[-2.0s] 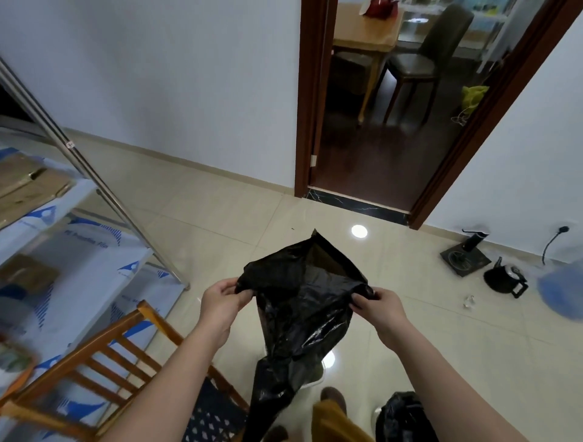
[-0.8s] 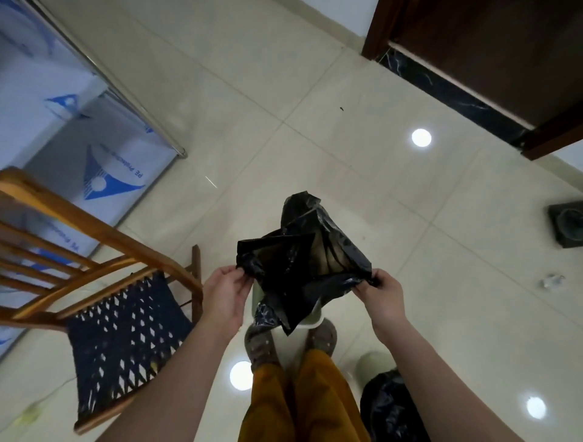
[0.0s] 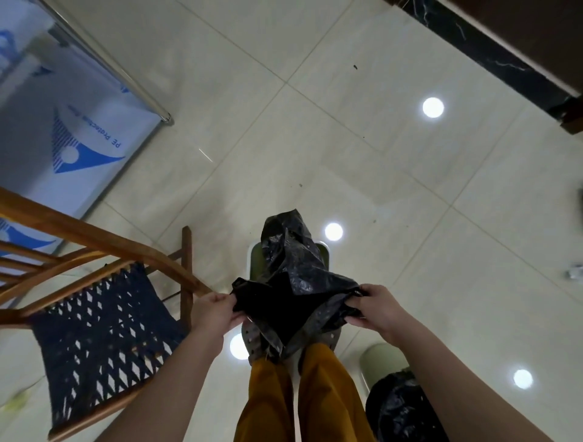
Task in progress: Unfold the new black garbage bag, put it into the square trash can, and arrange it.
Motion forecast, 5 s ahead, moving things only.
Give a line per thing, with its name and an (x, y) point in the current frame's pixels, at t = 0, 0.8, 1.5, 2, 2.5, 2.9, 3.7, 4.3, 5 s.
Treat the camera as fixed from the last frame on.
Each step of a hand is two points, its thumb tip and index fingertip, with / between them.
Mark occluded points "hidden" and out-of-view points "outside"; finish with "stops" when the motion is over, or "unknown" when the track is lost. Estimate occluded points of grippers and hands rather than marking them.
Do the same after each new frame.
black garbage bag: (291, 284) (293, 285) (288, 314) (298, 287) (291, 278) (288, 281) (291, 291) (287, 304) (288, 282)
left hand: (234, 299)/(235, 298) (252, 288)/(254, 281) (238, 323)/(239, 323) (249, 286)/(252, 287) (246, 281)/(247, 281) (244, 286)/(250, 288) (284, 286)/(291, 274) (284, 269)/(287, 271) (277, 258)/(278, 254)
right hand: (346, 302)/(343, 298) (351, 294)/(330, 283) (362, 337)/(345, 328) (358, 306)/(349, 295) (339, 292)/(332, 282) (319, 309)/(323, 286) (318, 287)/(309, 269) (290, 272)/(284, 280) (307, 281)/(302, 246)

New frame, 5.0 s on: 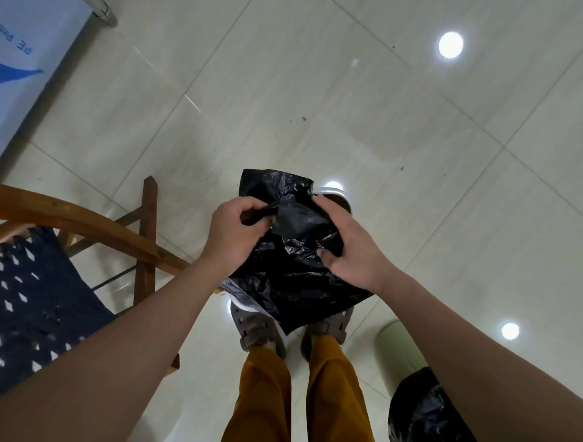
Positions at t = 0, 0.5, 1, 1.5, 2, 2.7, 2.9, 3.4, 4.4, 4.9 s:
black garbage bag: (291, 253) (280, 264) (292, 259) (289, 246) (291, 236) (290, 238) (291, 242) (292, 243) (288, 254) (290, 253)
left hand: (274, 217)/(276, 211) (252, 215)/(264, 212) (246, 210)/(254, 209) (240, 193)/(242, 186) (253, 215)/(249, 189) (261, 217)/(249, 177) (258, 222)/(234, 185) (253, 257)/(223, 214) (265, 320)/(258, 307) (253, 311)/(247, 302)
right hand: (320, 252)/(313, 198) (298, 251)/(299, 257) (334, 224)/(336, 212) (339, 242)/(329, 207) (341, 222)/(353, 184) (326, 231)/(338, 182) (330, 238)/(344, 185) (337, 269)/(361, 225) (337, 303)/(340, 308) (349, 307)/(349, 319)

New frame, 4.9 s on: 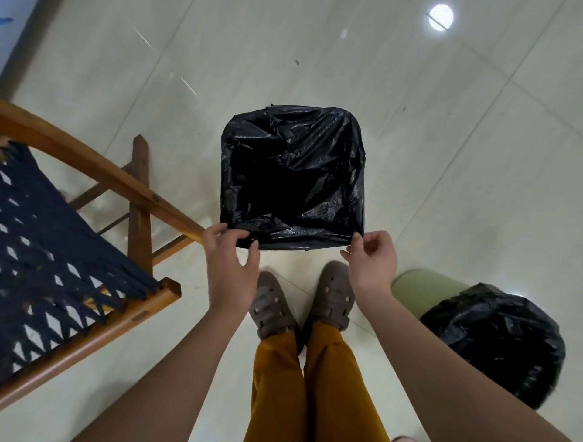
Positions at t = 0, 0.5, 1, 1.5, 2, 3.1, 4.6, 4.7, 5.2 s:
left hand: (257, 242)/(250, 234) (235, 240)/(222, 237) (237, 253)/(235, 244) (239, 214)/(229, 199) (249, 206)/(237, 200) (262, 164)/(216, 128) (296, 209)/(276, 169) (299, 238)/(279, 191) (281, 250)/(270, 213)
right hand: (360, 235)/(361, 244) (354, 246)/(357, 245) (354, 243)/(357, 240) (362, 208)/(366, 195) (338, 198)/(349, 190) (326, 168)/(374, 136) (312, 214)/(324, 174) (307, 234)/(318, 195) (330, 239)/(327, 219)

